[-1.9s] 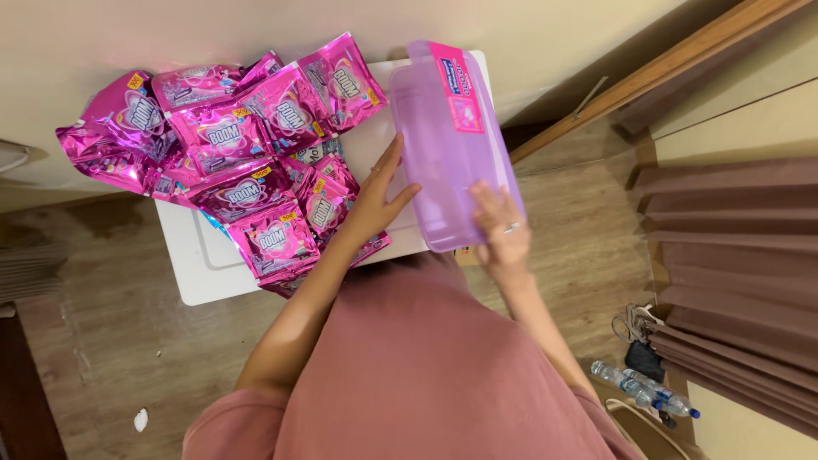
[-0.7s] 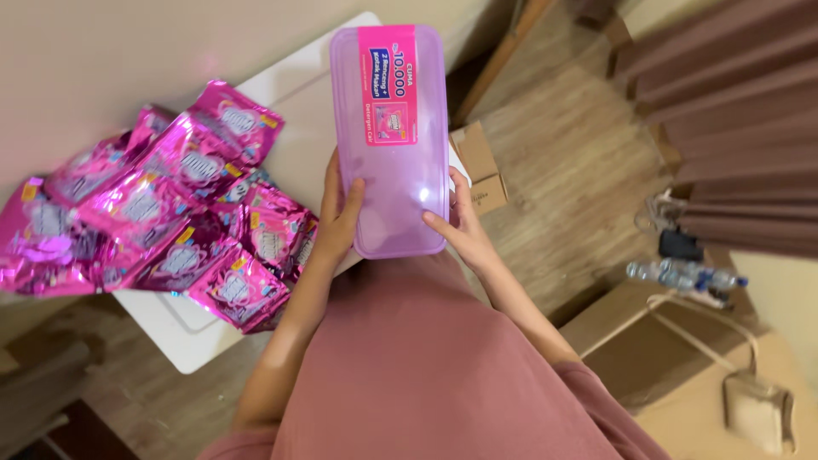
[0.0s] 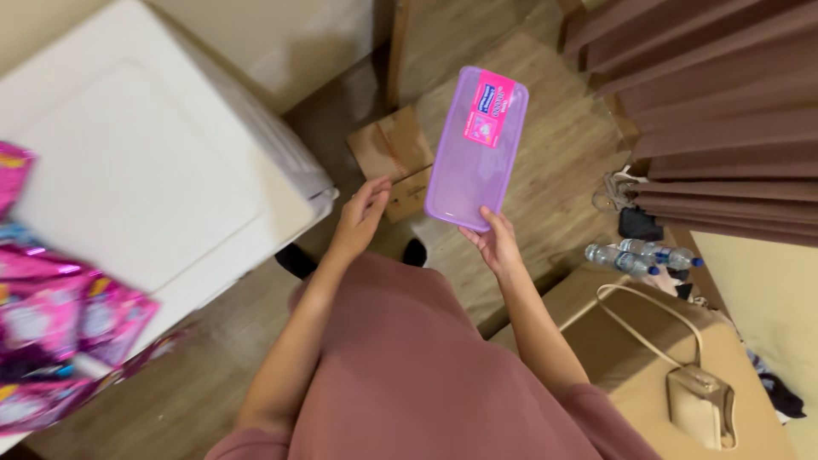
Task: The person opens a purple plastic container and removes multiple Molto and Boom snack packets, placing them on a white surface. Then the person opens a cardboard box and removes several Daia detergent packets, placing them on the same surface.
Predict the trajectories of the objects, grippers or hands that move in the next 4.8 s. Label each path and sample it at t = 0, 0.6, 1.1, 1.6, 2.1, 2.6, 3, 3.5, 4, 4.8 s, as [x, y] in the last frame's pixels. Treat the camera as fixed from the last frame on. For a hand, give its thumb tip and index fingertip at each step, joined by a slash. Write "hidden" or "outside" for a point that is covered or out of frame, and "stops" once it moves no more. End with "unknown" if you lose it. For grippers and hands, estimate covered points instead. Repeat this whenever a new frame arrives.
purple plastic container: [477, 148] [478, 143] [526, 118] stops
brown cardboard box: [394, 160] [394, 160] [394, 160] [442, 176] [449, 179] [440, 181] [446, 189] [445, 195] [449, 205] [446, 278]
left hand: [383, 197]/[384, 180] [389, 213]/[385, 206] [374, 151]/[360, 129] [383, 140]/[385, 137] [407, 136]/[400, 138] [381, 172]/[373, 179] [383, 172]/[387, 181] [389, 171]/[396, 181] [379, 185]/[388, 192] [352, 248]/[371, 254]
right hand: [484, 210]/[477, 204] [488, 166]/[483, 172] [496, 199]/[482, 207] [492, 207]/[479, 196] [492, 218]/[478, 206] [494, 211]/[474, 218] [493, 186]/[482, 186] [488, 203]/[477, 203] [500, 204]/[488, 204] [522, 253]/[504, 251]

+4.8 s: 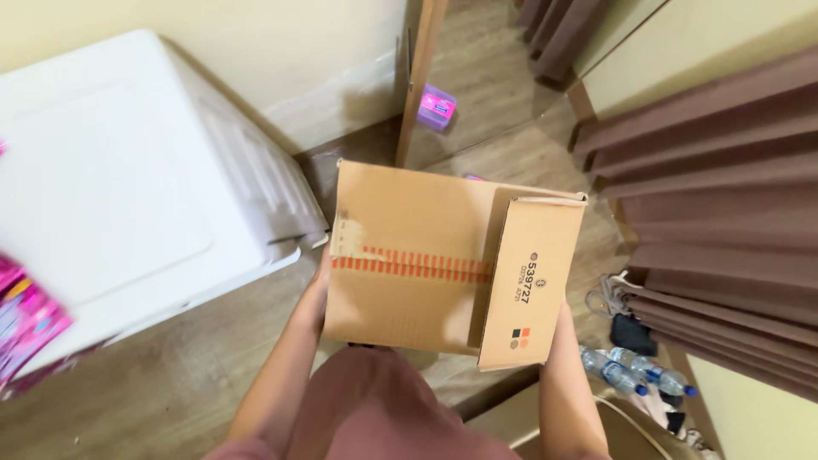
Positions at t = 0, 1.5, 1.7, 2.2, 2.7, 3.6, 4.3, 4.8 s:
brown cardboard box: [447, 264] [359, 329] [343, 291] [287, 205] [279, 172] [202, 168] [91, 189] [41, 168]
left hand: [342, 232]/[364, 238] [169, 356]/[223, 321] [167, 334]/[219, 300] outside/[96, 210] outside outside [208, 277]/[36, 187] [311, 431]/[219, 350]
right hand: [536, 232]/[515, 231] [624, 331]/[554, 326] [605, 282]/[537, 284] [528, 200]/[477, 212] [522, 184]/[474, 190] [570, 105]/[485, 76] [207, 143]/[75, 0] [218, 118]/outside

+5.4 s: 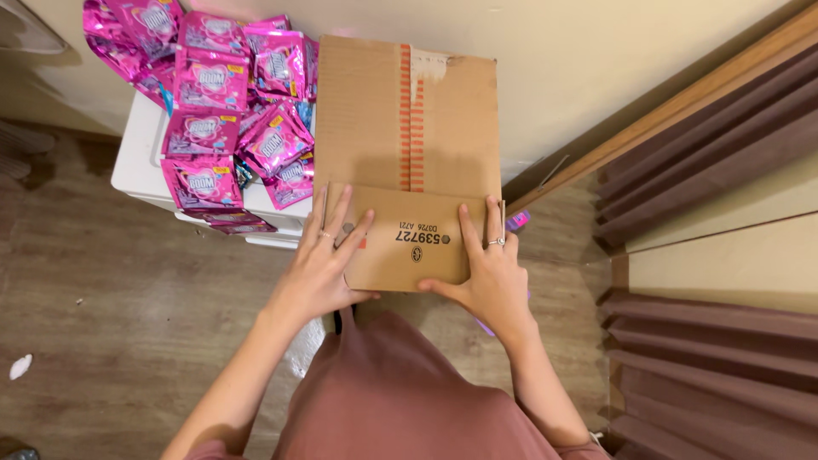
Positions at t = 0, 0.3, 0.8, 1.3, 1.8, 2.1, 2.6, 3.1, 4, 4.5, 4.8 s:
brown cardboard box: [409, 166] [419, 159] [439, 137] [427, 128] [415, 142] [416, 156] [412, 190] [402, 186] [401, 183] stops
left hand: [377, 300]/[375, 213] [361, 293]/[376, 209] [385, 265]/[395, 188] [384, 254]/[390, 174] [347, 195]/[310, 135] [257, 195]/[324, 195] [319, 303]/[334, 283] [352, 316]/[370, 233] [389, 290]/[388, 225] [403, 289]/[411, 230] [401, 288]/[410, 228]
right hand: [421, 288]/[467, 204] [429, 311]/[459, 222] [454, 277]/[471, 217] [453, 263]/[468, 193] [499, 227]/[512, 192] [559, 251]/[515, 220] [505, 295]/[488, 297] [444, 309]/[463, 245] [419, 258]/[449, 222] [472, 237]/[491, 205] [583, 249]/[608, 218]

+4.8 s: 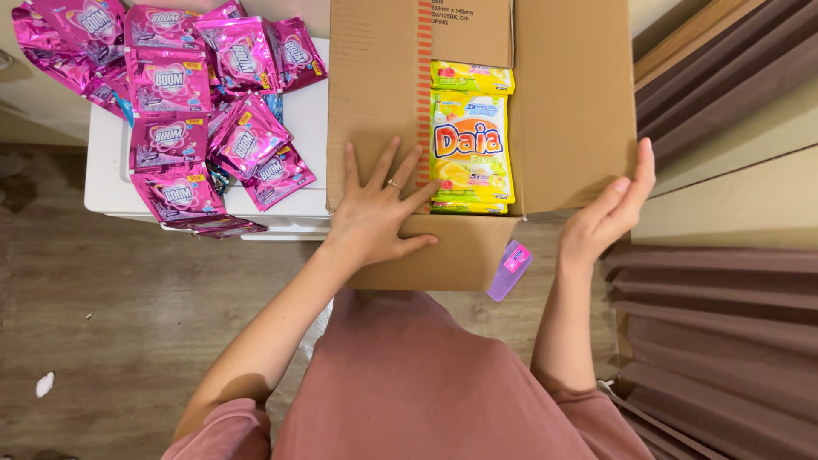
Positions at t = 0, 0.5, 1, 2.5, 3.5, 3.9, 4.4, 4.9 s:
brown cardboard box: [428, 128] [431, 130] [430, 127] [427, 123] [428, 134] [429, 166] [429, 152] [428, 110]
left hand: [434, 242]/[437, 181] [437, 243]/[439, 182] [437, 247]/[439, 187] [325, 176]/[277, 156] [335, 192]/[324, 189] [336, 237]/[325, 216] [335, 152]/[336, 104] [341, 30]/outside
right hand: [621, 178]/[645, 143] [561, 185]/[557, 185] [513, 182]/[527, 160] [517, 182]/[521, 168] [519, 195]/[526, 164] [522, 233]/[529, 198] [518, 157]/[521, 130] [528, 60]/outside

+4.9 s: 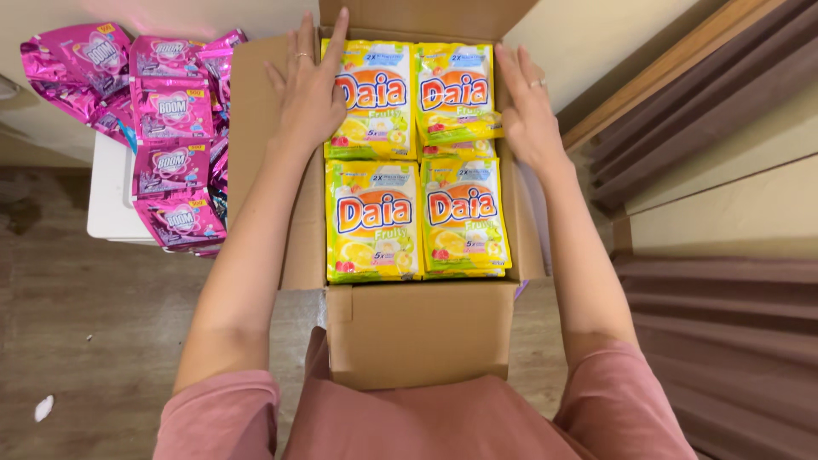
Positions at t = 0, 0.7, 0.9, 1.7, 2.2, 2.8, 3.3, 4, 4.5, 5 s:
brown cardboard box: [418, 164] [420, 158] [418, 163] [422, 158] [424, 184] [425, 196] [418, 186] [426, 168] [422, 161] [416, 162]
left hand: [329, 90]/[342, 16] [327, 59]/outside [328, 57]/[328, 8] [326, 62]/[317, 44] [330, 70]/[329, 43] [336, 260]/[312, 206] [328, 233]/[315, 191] [342, 201]/[336, 150] [336, 190]/[320, 141] [412, 208]/[400, 163]
right hand: [514, 114]/[504, 52] [508, 55]/[504, 3] [502, 41]/[504, 10] [512, 29]/[523, 31] [493, 64]/[492, 53] [516, 261]/[532, 213] [518, 240]/[527, 198] [521, 217]/[532, 177] [523, 207]/[533, 164] [420, 206]/[438, 163]

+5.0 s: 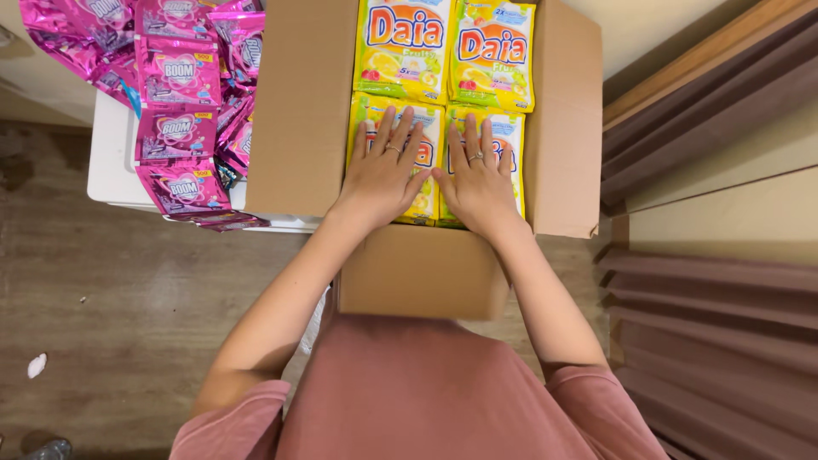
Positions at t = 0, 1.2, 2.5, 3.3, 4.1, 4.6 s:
strip of yellow Daia detergent packets: [399, 157] [393, 155] [425, 96] [408, 52] [522, 61] [498, 68]
left hand: [427, 170]/[417, 122] [354, 110]/[359, 82] [397, 129]/[400, 99] [382, 99]/[382, 63] [392, 155]/[388, 130] [382, 140]/[387, 140]
right hand: [434, 169]/[456, 126] [428, 163]/[428, 141] [443, 141]/[444, 108] [426, 165]/[425, 134] [504, 104]/[523, 77] [496, 106]/[521, 75]

